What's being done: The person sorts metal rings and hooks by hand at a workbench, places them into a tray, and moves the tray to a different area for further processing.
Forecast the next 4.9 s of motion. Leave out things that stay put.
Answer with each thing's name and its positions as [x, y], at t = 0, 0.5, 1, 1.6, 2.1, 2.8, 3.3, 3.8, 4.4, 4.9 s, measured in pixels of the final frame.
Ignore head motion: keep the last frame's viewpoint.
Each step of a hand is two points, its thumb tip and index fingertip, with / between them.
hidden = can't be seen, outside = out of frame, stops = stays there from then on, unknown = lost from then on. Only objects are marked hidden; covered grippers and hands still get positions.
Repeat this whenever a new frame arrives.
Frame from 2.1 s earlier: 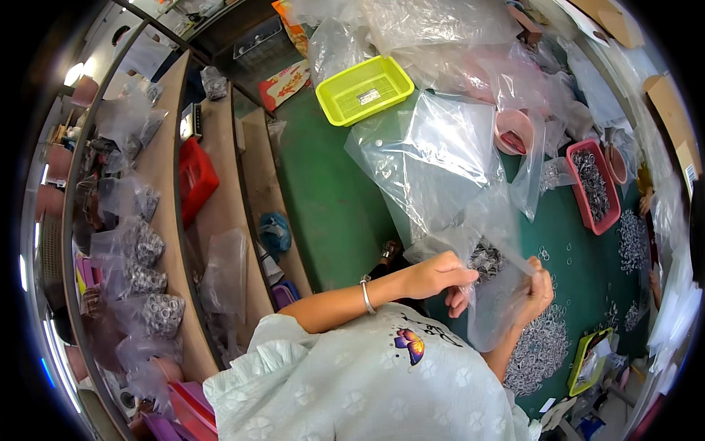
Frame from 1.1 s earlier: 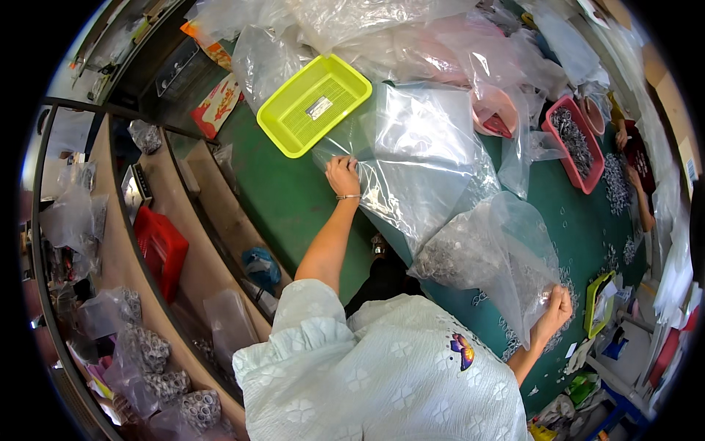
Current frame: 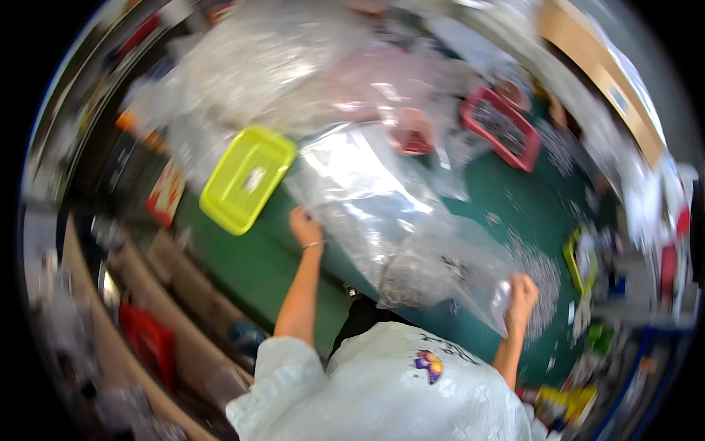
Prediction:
clear plastic bag of metal parts: [446, 268] [446, 274] [467, 276] [482, 275] stops
small bunch of metal hooks: hidden [553, 362] [553, 362] [553, 362] [553, 362] [553, 362] [553, 362] [552, 357] [558, 350] [565, 339]
small shiny metal ring: hidden hidden hidden [470, 316] [554, 336] hidden hidden hidden hidden hidden
small silver flat-faced ring: hidden [559, 343] [559, 343] [559, 343] [557, 345] [570, 331] [568, 338] stops
left hand: [311, 213]/[307, 209] [309, 207]/[301, 201] [291, 236]/[285, 231] [439, 305]/[440, 294] [526, 326]/[527, 320] [554, 322]/[559, 320] [561, 325]/[571, 322] [561, 323]/[570, 320] [559, 345]/[558, 343] [568, 335]/[565, 337]
right hand: [514, 276]/[510, 288] [500, 277]/[492, 285] [510, 287]/[504, 283] [550, 338]/[553, 343] [551, 342]/[554, 344] [564, 332]/[568, 330] [549, 364]/[556, 367] [548, 357]/[554, 361] [558, 356]/[557, 349] [565, 345]/[566, 340]

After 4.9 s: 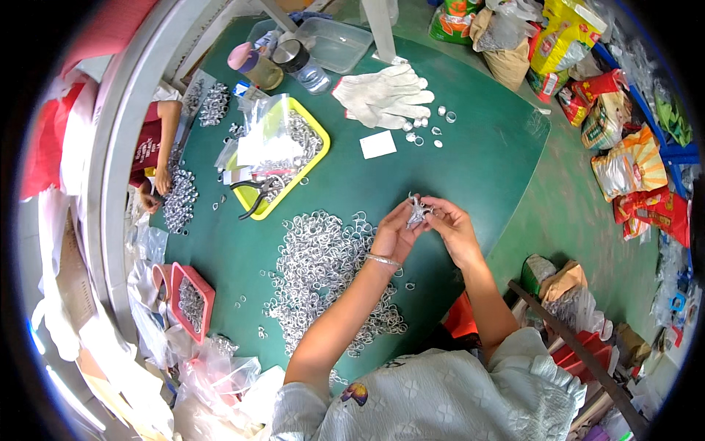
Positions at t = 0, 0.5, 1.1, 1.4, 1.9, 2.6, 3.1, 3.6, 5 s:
small bunch of metal hooks: [418, 212] [387, 222] hidden hidden hidden hidden hidden hidden hidden
left hand: [408, 208]/[417, 197] [381, 228]/[380, 216] [322, 255]/[316, 240] [331, 312]/[327, 301] [355, 329]/[353, 318] [358, 341]/[356, 331] [354, 344]/[353, 335] [334, 404]/[335, 421] outside/[350, 432]
right hand: [428, 215]/[423, 202] [398, 220]/[397, 213] [309, 133]/[311, 131] [324, 121]/[326, 120] [326, 129]/[325, 124] [329, 128]/[324, 125] [332, 125]/[329, 121] [312, 332]/[303, 326] [287, 419]/[279, 411]

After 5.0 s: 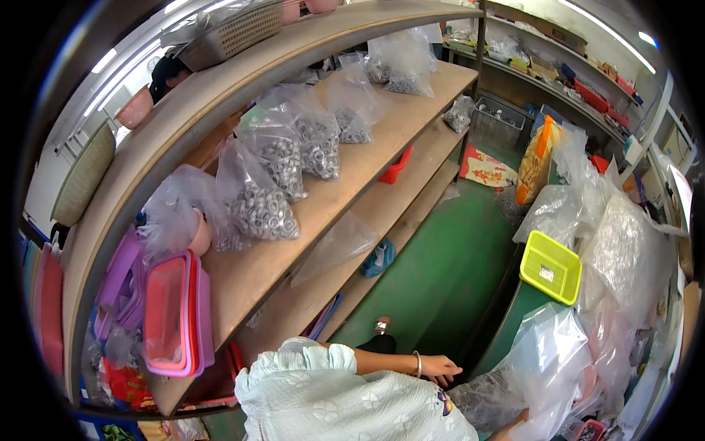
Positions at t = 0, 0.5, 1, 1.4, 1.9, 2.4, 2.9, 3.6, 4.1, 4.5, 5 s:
clear plastic bag of metal parts: [518, 386] [464, 168] [393, 93] [373, 105] [361, 124] hidden hidden hidden hidden hidden hidden
left hand: [461, 368]/[458, 375] [431, 206]/[448, 207] [384, 117]/[384, 117] [412, 136]/[402, 128] [345, 249]/[339, 241] [345, 373]/[330, 354] outside/[370, 438] outside outside outside outside
right hand: [529, 396]/[535, 394] [502, 165]/[507, 160] [401, 64]/[399, 65] [363, 87]/[366, 83] [353, 196]/[340, 178] [320, 376]/[323, 379] outside/[363, 440] outside outside outside outside

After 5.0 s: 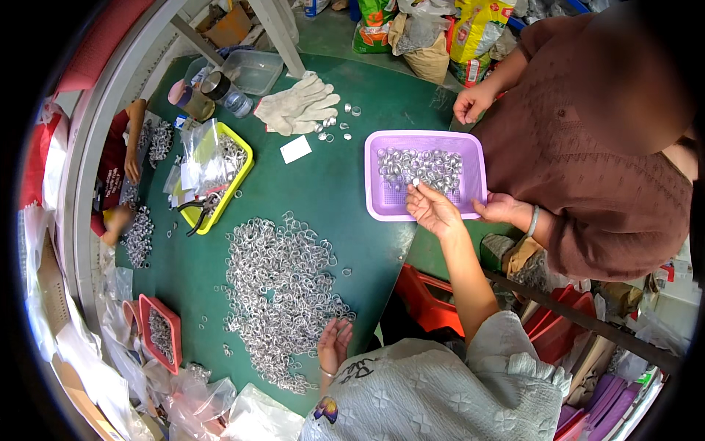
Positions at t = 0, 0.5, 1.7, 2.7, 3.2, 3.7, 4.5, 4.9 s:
pink tray of metal hooks: [160, 333] [160, 333] [160, 333] [185, 322] [177, 326] [170, 342] stops
left hand: [333, 330]/[335, 319] [331, 331]/[333, 320] [283, 372]/[281, 362] [180, 322]/[183, 314] [188, 326]/[187, 320] [192, 344]/[196, 337] [317, 353]/[308, 343] [315, 358]/[307, 351]
right hand: [420, 181]/[417, 184] [396, 228]/[396, 219] [321, 355]/[315, 348] [368, 369]/[371, 360] [354, 369]/[357, 361] [348, 358]/[349, 346] [317, 330]/[307, 314] [316, 302]/[306, 289]

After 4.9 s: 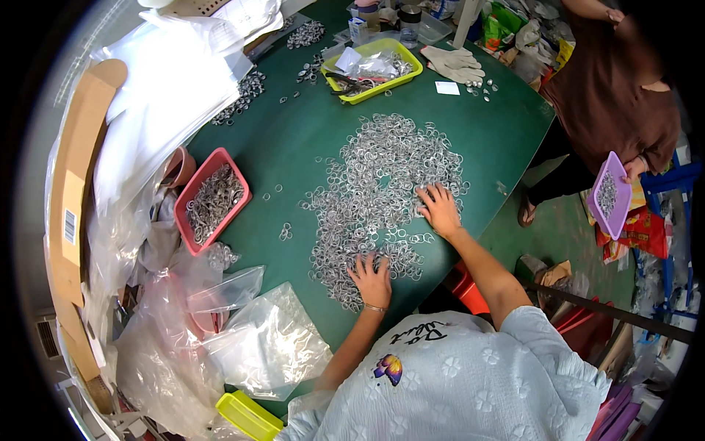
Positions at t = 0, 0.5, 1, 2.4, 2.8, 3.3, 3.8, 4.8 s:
pink tray of metal hooks: [213, 201] [213, 201] [213, 201] [251, 218] [253, 215] [266, 221] [458, 257] [631, 202]
pile of metal rings: [381, 204] [383, 201] [385, 200] [389, 186] [389, 186] [389, 186] [389, 186] hidden
left hand: [388, 271]/[384, 259] [353, 244]/[345, 234] [231, 222]/[244, 229] [278, 246]/[279, 241] [216, 248]/[214, 250] [218, 251]/[219, 257] [360, 256]/[359, 254] [606, 161]/[604, 162]
right hand: [419, 209]/[419, 191] [381, 237]/[385, 215] [419, 262]/[415, 253] [301, 211]/[307, 203] [293, 183]/[301, 189] [308, 194]/[310, 191] [507, 244]/[503, 237] [620, 238]/[618, 236]

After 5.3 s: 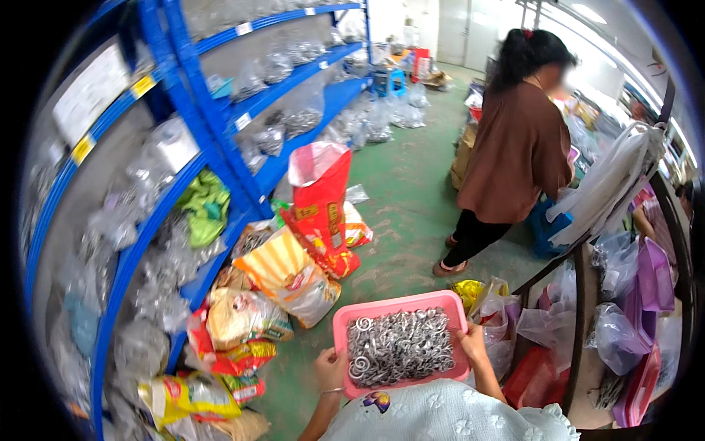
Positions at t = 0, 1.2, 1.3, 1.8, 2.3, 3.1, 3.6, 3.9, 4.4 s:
pink tray of metal hooks: [401, 344] [467, 131] [472, 131] [483, 142] [483, 149] [472, 161] [471, 166] [477, 157] [480, 147]
tan woven sack: [465, 157] [465, 157] [465, 157] [465, 157] [465, 157] [474, 158] [474, 156] [477, 143] [477, 139]
left hand: [343, 352]/[342, 351] [443, 123]/[444, 121] [451, 121]/[453, 119] [475, 134]/[476, 135] [479, 148]/[480, 150] [456, 159]/[449, 152] [458, 155]/[456, 158] [473, 143]/[471, 145] [474, 139]/[472, 141]
right hand: [458, 333]/[453, 328] [491, 138]/[495, 139] [492, 140]/[493, 143] [493, 151]/[492, 152] [488, 147]/[487, 148] [478, 163]/[476, 164] [475, 167]/[473, 166] [481, 159]/[479, 158] [484, 147]/[490, 150]

